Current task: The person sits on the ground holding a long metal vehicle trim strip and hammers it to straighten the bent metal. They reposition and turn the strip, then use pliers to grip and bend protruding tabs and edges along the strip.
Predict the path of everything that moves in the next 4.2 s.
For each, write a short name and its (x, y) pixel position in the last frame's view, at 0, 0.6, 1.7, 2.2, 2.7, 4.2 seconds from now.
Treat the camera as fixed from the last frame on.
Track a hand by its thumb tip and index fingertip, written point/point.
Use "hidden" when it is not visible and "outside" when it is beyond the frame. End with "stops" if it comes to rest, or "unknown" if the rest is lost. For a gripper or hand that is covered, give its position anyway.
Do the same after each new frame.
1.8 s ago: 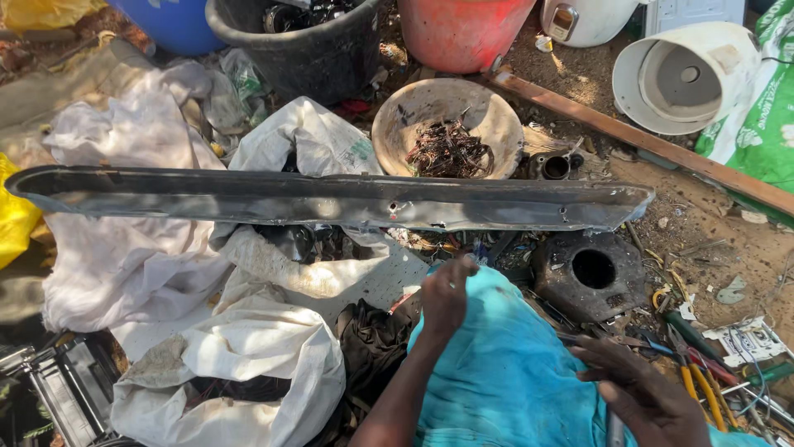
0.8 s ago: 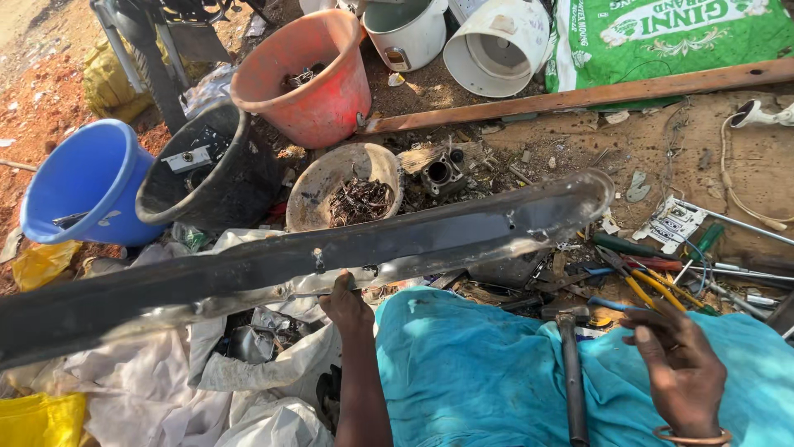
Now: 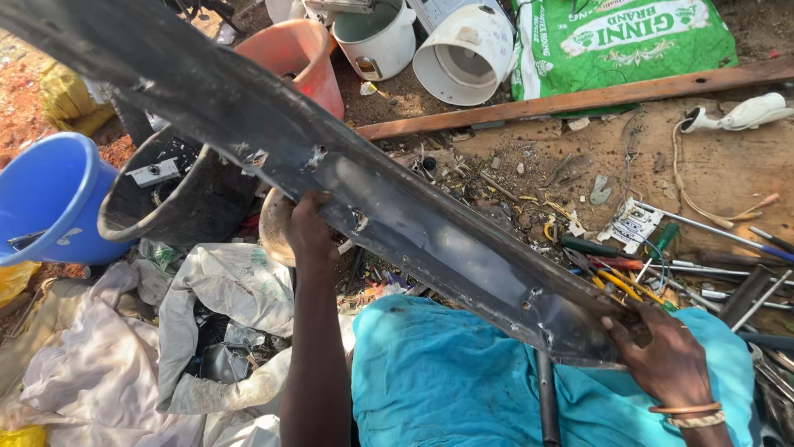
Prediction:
long gray metal trim strip: (292, 155) (531, 150) (535, 159) (493, 181) (504, 167) (541, 164)
metal-handled hammer: (546, 385) (546, 385) (546, 385) (546, 385) (546, 385) (527, 341)
left hand: (319, 194)/(312, 187) (498, 279)/(461, 234) (425, 283)/(405, 258) (382, 284)/(368, 251) (412, 267)/(398, 237) (453, 260)/(438, 236)
right hand: (605, 324)/(630, 300) (585, 344)/(593, 338) (482, 269)/(476, 269) (529, 198)/(527, 197) (550, 185)/(563, 182) (554, 353)/(538, 346)

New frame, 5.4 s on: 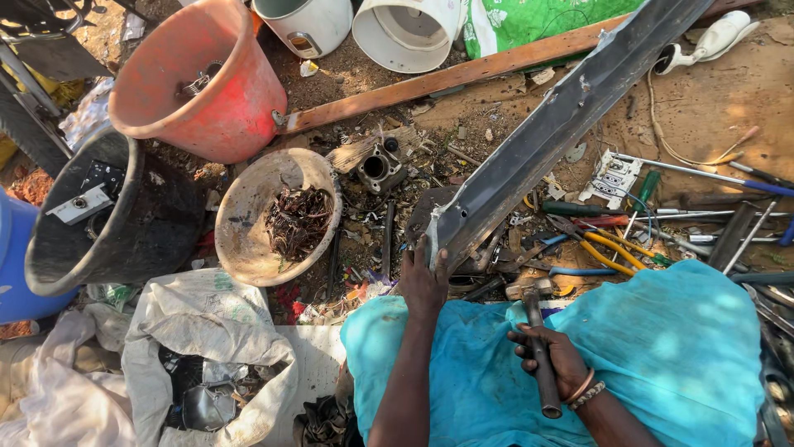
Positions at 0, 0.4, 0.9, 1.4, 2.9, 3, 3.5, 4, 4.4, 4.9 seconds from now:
long gray metal trim strip: (577, 106) (569, 105) (576, 91) (560, 99) (521, 146) (518, 152) (517, 151) (517, 154) (513, 160) (507, 164)
metal-handled hammer: (538, 345) (539, 344) (540, 344) (538, 345) (530, 346) (515, 331) (477, 298) (481, 297) (481, 301) (543, 285)
left hand: (444, 251)/(423, 235) (441, 249)/(421, 235) (434, 243)/(417, 234) (430, 239)/(416, 233) (425, 242)/(422, 228) (426, 241)/(424, 229) (442, 246)/(432, 230) stops
right hand: (529, 326)/(521, 329) (529, 327)/(523, 328) (533, 327)/(522, 327) (532, 326)/(522, 327) (536, 336)/(538, 316) (526, 332)/(534, 301) (491, 304)/(504, 278) (493, 298)/(499, 286) (498, 308)/(508, 283) (581, 299)/(608, 270)

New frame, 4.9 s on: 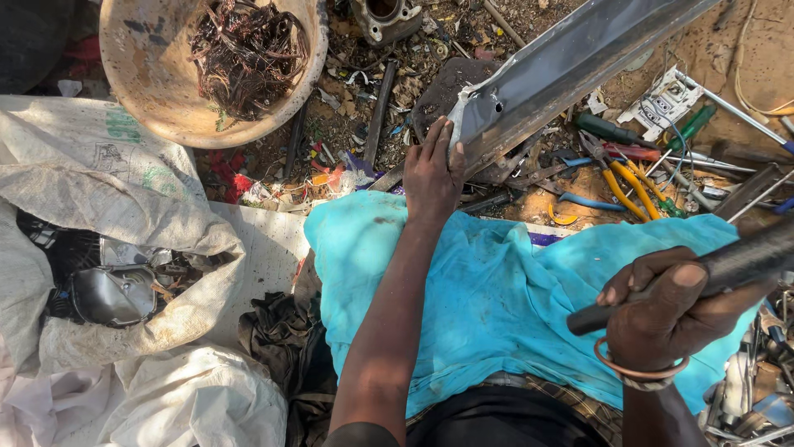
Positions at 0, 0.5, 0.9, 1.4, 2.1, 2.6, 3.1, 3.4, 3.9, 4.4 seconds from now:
long gray metal trim strip: (581, 56) (596, 54) (600, 54) (601, 56) (624, 41) (616, 46) (609, 52) (624, 44) (631, 39) (636, 38)
metal-handled hammer: (726, 267) (717, 223) (557, 209) (535, 239) (686, 196) (587, 209) (525, 241) outside (786, 271) (622, 208)
left hand: (459, 145)/(449, 123) (461, 145)/(452, 121) (465, 147)/(456, 122) (468, 152)/(459, 126) (473, 147)/(463, 122) (474, 148)/(464, 119) (476, 154)/(467, 122) stops
right hand: (666, 261)/(697, 232) (641, 242)/(679, 203) (546, 233)/(558, 222) (522, 246)/(532, 247) (626, 247)/(639, 248) (562, 244)/(581, 240) (514, 265)/(522, 249) (701, 243)/(725, 223) (707, 247)/(730, 241) (592, 258)/(606, 256)

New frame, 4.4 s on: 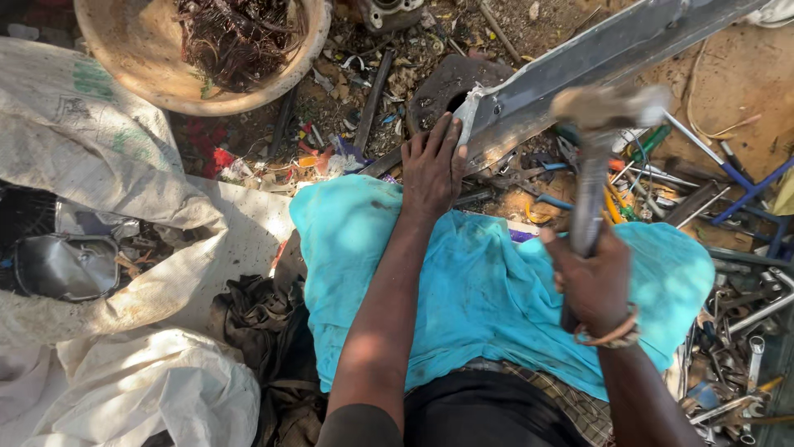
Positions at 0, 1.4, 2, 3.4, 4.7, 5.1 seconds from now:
long gray metal trim strip: (608, 56) (558, 91) (548, 81) (548, 79) (550, 68) (548, 69)
metal-handled hammer: (588, 205) (501, 283) (489, 278) stops
yellow-handled pliers: (610, 201) (610, 201) (580, 174) (535, 223) (535, 213) (530, 201)
left hand: (464, 149)/(457, 120) (451, 144)/(439, 123) (433, 126)/(423, 116) (445, 119)/(429, 114) (447, 114)/(436, 111) (442, 103)/(430, 110)
right hand: (559, 250)/(570, 250) (481, 279)/(482, 277) (569, 196)/(586, 180) (523, 237)/(516, 225) (525, 223)/(517, 219) (513, 218)/(521, 224)

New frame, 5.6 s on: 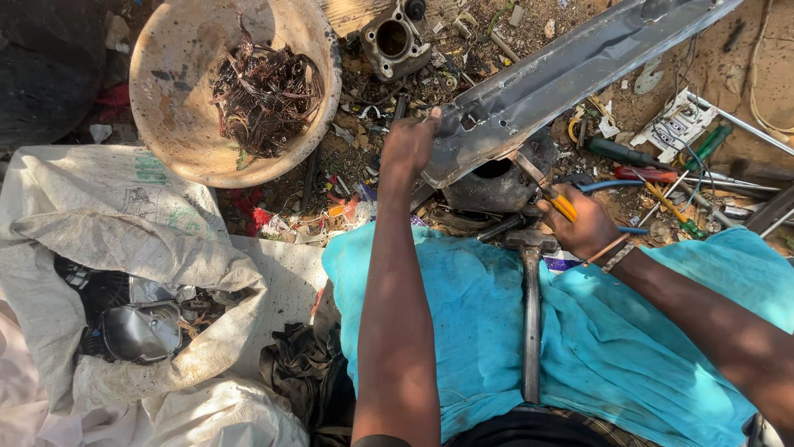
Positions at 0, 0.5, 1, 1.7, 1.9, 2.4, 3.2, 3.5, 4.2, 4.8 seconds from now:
long gray metal trim strip: (577, 72) (576, 70) (578, 69) (587, 56) (585, 54) (576, 64) (573, 65) (561, 75) (568, 60) (571, 58)
yellow-handled pliers: (556, 199) (562, 197) (572, 188) (589, 128) (582, 146) (598, 122) (593, 149) (559, 177) (503, 212) (581, 131)
right hand: (545, 207)/(552, 190) (552, 209)/(554, 185) (557, 209)/(573, 221) (601, 143)/(598, 112) (582, 160)/(582, 132) (617, 136)/(583, 114) (575, 168)/(591, 169) (538, 187)/(557, 203) (497, 195)/(488, 223) (587, 144)/(590, 122)

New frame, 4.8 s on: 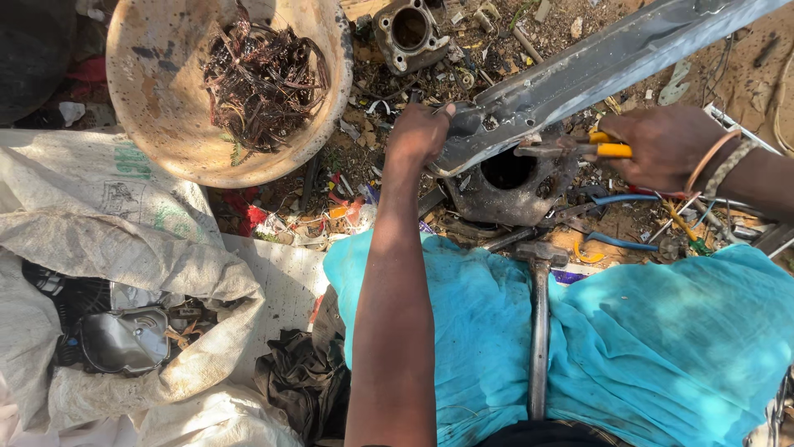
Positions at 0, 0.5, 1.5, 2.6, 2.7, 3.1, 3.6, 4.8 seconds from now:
long gray metal trim strip: (602, 68) (600, 75) (594, 74) (611, 88) (613, 89) (609, 95) (615, 99) (633, 107)
yellow-handled pliers: (603, 145) (538, 250) (533, 228) (573, 245) (581, 247) (604, 246) (602, 226) (619, 160)
left hand: (452, 106)/(438, 136) (457, 109)/(444, 133) (453, 107)/(438, 132) (475, 125)/(456, 142) (476, 125)/(458, 142) (480, 131)/(466, 150) (482, 128)/(467, 146) (478, 119)/(458, 137)
right hand: (609, 161)/(612, 136) (538, 246)/(522, 239) (520, 225)/(518, 212) (566, 236)/(550, 234) (570, 235)/(552, 233) (582, 233)/(569, 240) (582, 239)/(599, 239) (623, 180)/(616, 154)

